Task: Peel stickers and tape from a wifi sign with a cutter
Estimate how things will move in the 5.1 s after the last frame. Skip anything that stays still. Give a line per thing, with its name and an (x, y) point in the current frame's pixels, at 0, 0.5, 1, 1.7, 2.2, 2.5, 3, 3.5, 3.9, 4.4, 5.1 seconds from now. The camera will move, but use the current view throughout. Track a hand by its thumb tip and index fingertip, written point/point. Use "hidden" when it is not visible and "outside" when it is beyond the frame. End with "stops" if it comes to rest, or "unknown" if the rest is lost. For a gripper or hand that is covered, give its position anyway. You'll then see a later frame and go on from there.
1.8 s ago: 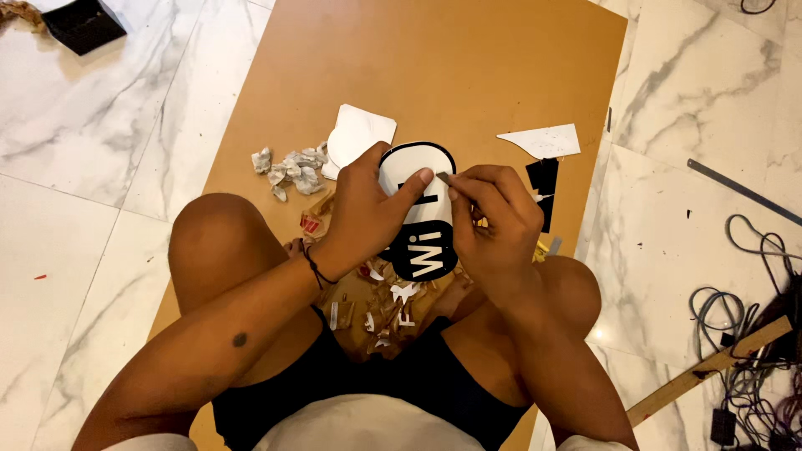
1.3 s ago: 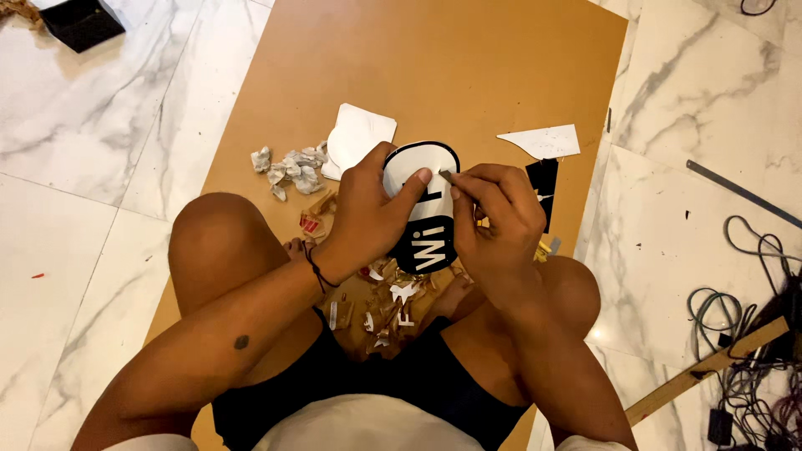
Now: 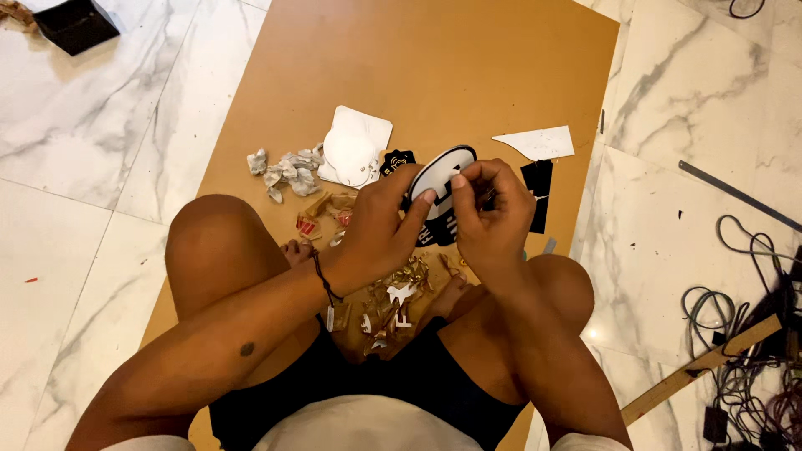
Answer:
black and white Free WiFi sign: (437, 197) (430, 197) (427, 179) (431, 205) (431, 212) (431, 213) (430, 213) (428, 217) (428, 216) (430, 216) (426, 225)
small metal cutter blade: hidden hidden (541, 168) (481, 176) (439, 182) (440, 182) (437, 183) stops
left hand: (427, 191)/(436, 183) (409, 174)/(417, 166) (381, 151)/(399, 140) (402, 164)/(410, 147) (416, 177)/(420, 162) (415, 177)/(420, 164) (416, 180)/(417, 168) (417, 182)/(417, 172) (417, 182)/(418, 172) (413, 176)/(425, 171) (406, 171)/(429, 170)
right hand: (460, 171)/(461, 179) (454, 192)/(459, 201) (534, 173)/(541, 155) (475, 194)/(464, 149) (448, 181)/(444, 184) (447, 181)/(446, 184) (446, 181)/(443, 184) (442, 185)/(441, 188) (442, 186)/(440, 189) (443, 183)/(441, 183) (430, 188)/(446, 185)

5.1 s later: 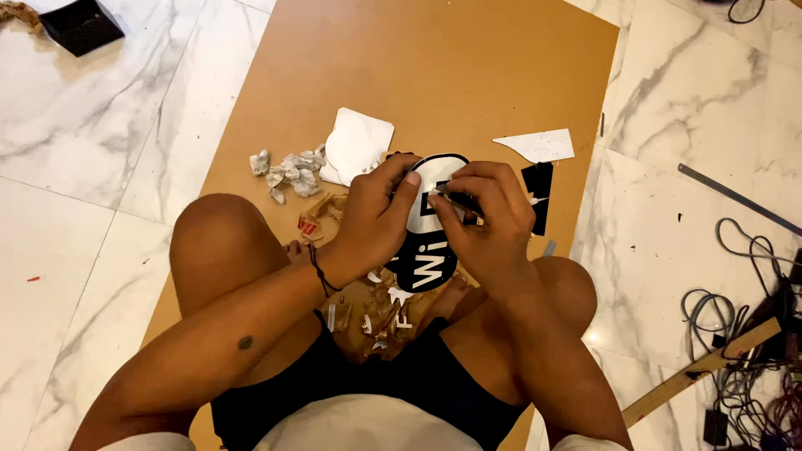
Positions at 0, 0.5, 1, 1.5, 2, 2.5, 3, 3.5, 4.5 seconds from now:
black and white Free WiFi sign: (429, 224) (430, 237) (431, 213) (412, 203) (468, 155) (487, 159) (522, 151) (537, 141) (413, 153)
left hand: (409, 170)/(433, 170) (422, 182)/(442, 183) (391, 154)/(410, 147) (425, 179)/(393, 132) (460, 297)/(483, 265) (483, 240)/(500, 150) (489, 247)/(500, 146) (434, 262)/(432, 232) (340, 162)/(357, 160)
right hand: (433, 187)/(449, 184) (442, 181)/(460, 186) (512, 157)/(532, 151) (454, 193)/(446, 189) (524, 156)/(516, 156) (532, 172)/(525, 169) (558, 179)/(559, 176) (581, 173)/(576, 167) (435, 237)/(398, 218)

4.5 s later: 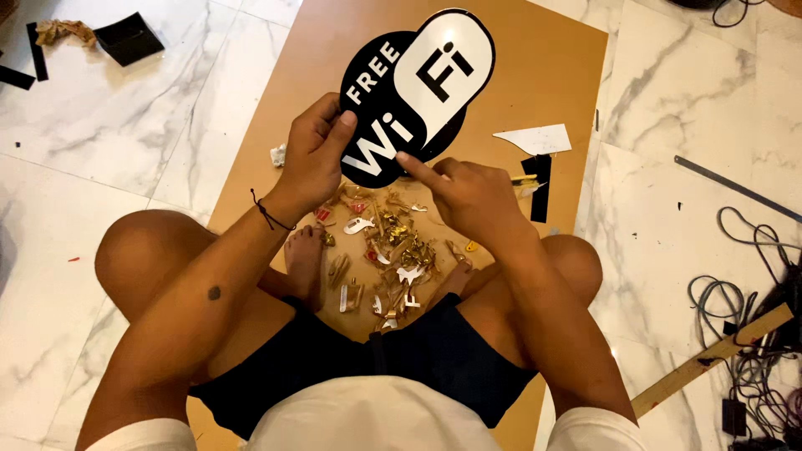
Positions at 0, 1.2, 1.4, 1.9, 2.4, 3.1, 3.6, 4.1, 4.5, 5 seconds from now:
black and white Free WiFi sign: (412, 100) (417, 190) (413, 174) (448, 139) (472, 99) (455, 101) (465, 94) (459, 70) (427, 30) (383, 42)
brown backing paper sheet: hidden hidden hidden hidden hidden hidden hidden (459, 70) (427, 30) (383, 42)
left hand: (352, 108)/(366, 109) (427, 142)/(412, 123) (404, 74)/(398, 102) (472, 146)/(492, 78) (355, 7)/outside (434, 64)/(419, 74) (430, 58)/(428, 64) (464, 106)/(470, 91) (427, 58)/(434, 57) (426, 98)/(419, 75)
right hand: (434, 180)/(402, 159) (468, 180)/(464, 174) (473, 168)/(468, 164) (503, 122)/(499, 123) (542, 116)/(537, 116) (543, 107)/(525, 128) (514, 120)/(510, 127) (539, 95)/(506, 95) (506, 111)/(489, 93) (479, 116)/(467, 114)

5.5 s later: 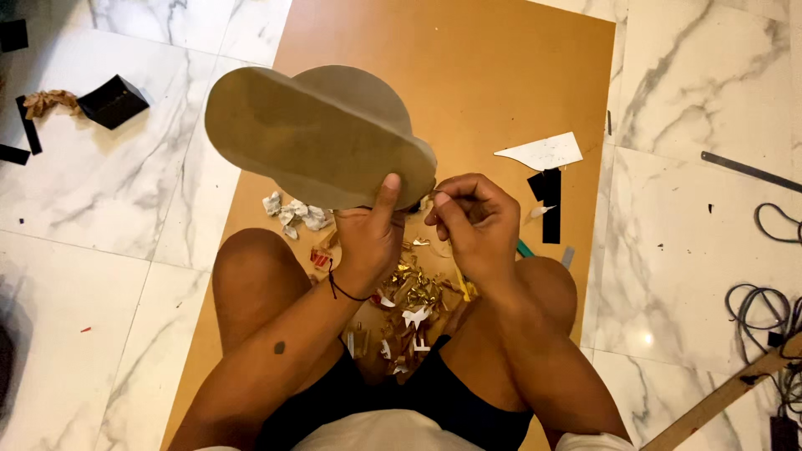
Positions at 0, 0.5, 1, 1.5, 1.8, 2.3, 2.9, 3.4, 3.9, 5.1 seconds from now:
black and white Free WiFi sign: (326, 138) (329, 142) (330, 142) (330, 143) (332, 145) (338, 143) (328, 155) (375, 195) (428, 204) (446, 187)
brown backing paper sheet: (326, 138) (329, 142) (330, 142) (330, 143) (332, 145) (338, 143) (328, 155) (374, 198) (429, 207) (447, 189)
left hand: (392, 179)/(372, 153) (398, 181)/(376, 154) (397, 183)/(380, 161) (401, 182)/(377, 155) (400, 187)/(380, 164) (405, 183)/(378, 158) (395, 184)/(381, 163) (423, 167)/(423, 169) (434, 245)/(439, 216) (416, 220)/(422, 227)
right hand: (441, 195)/(441, 199) (446, 192)/(446, 197) (444, 192)/(445, 197) (445, 194)/(444, 199) (444, 195)/(445, 201) (445, 195)/(445, 199) (449, 183)/(454, 176) (440, 170)/(439, 173) (500, 150)/(496, 157) (531, 156)/(521, 164)

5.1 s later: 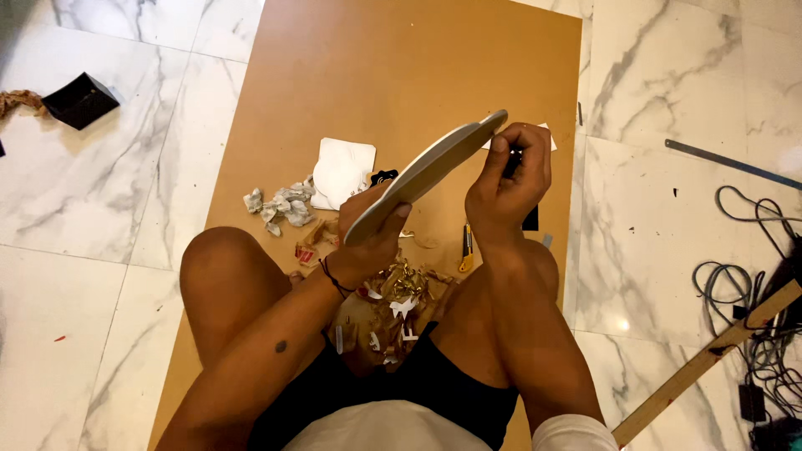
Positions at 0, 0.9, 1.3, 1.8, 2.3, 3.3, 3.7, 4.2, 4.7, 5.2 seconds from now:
black and white Free WiFi sign: (429, 170) (442, 191) (443, 191) (426, 170) (420, 170) (423, 167) (421, 161) (421, 151) (388, 124) (447, 165)
brown backing paper sheet: (430, 173) (440, 186) (444, 192) (427, 175) (421, 176) (413, 181) (405, 184) (401, 189) (390, 157) (442, 203)
left hand: (401, 204)/(407, 211) (422, 216)/(433, 194) (425, 217)/(434, 192) (402, 213)/(406, 219) (398, 202)/(403, 212) (404, 201)/(408, 206) (403, 196)/(407, 196) (399, 187)/(401, 200) (382, 168)/(387, 161) (441, 209)/(439, 173)
right hand: (508, 136)/(499, 144) (509, 130)/(510, 131) (517, 130)/(509, 134) (503, 144)/(490, 153) (482, 156)/(476, 166) (427, 208)/(427, 215) (412, 237)/(412, 242) (418, 269)/(422, 278) (517, 198)/(489, 165) (452, 166)/(459, 168)

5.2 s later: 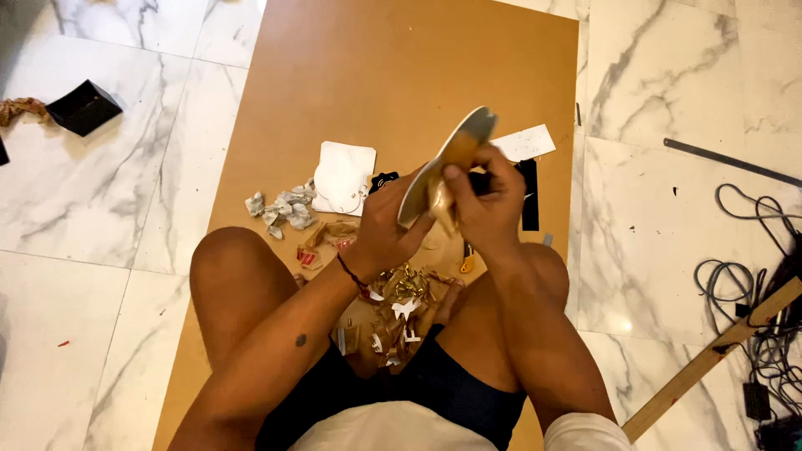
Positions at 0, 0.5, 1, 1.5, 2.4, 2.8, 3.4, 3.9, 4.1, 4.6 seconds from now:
black and white Free WiFi sign: (445, 163) (459, 140) (452, 124) (452, 113) (431, 212) (433, 212) (435, 201) (370, 144) (310, 129) (328, 150)
brown backing paper sheet: (440, 200) (427, 175) (408, 179) (406, 189) (506, 167) (525, 158) (536, 143) (516, 149) (431, 231) (364, 339)
left hand: (440, 207)/(437, 171) (404, 179)/(414, 166) (393, 172)/(400, 162) (388, 181)/(379, 123) (424, 204)/(410, 201) (427, 196)/(413, 200) (423, 172)/(419, 185) (329, 124)/(333, 134) (255, 102)/(247, 128) (289, 157)/(281, 164)
right hand: (450, 164)/(457, 166) (451, 163)/(452, 172) (419, 198)/(416, 199) (418, 207)/(433, 216) (531, 147)/(517, 157) (566, 141)/(547, 137) (576, 135)/(560, 124) (552, 141)/(560, 140) (453, 216)/(451, 216) (498, 247)/(488, 220)

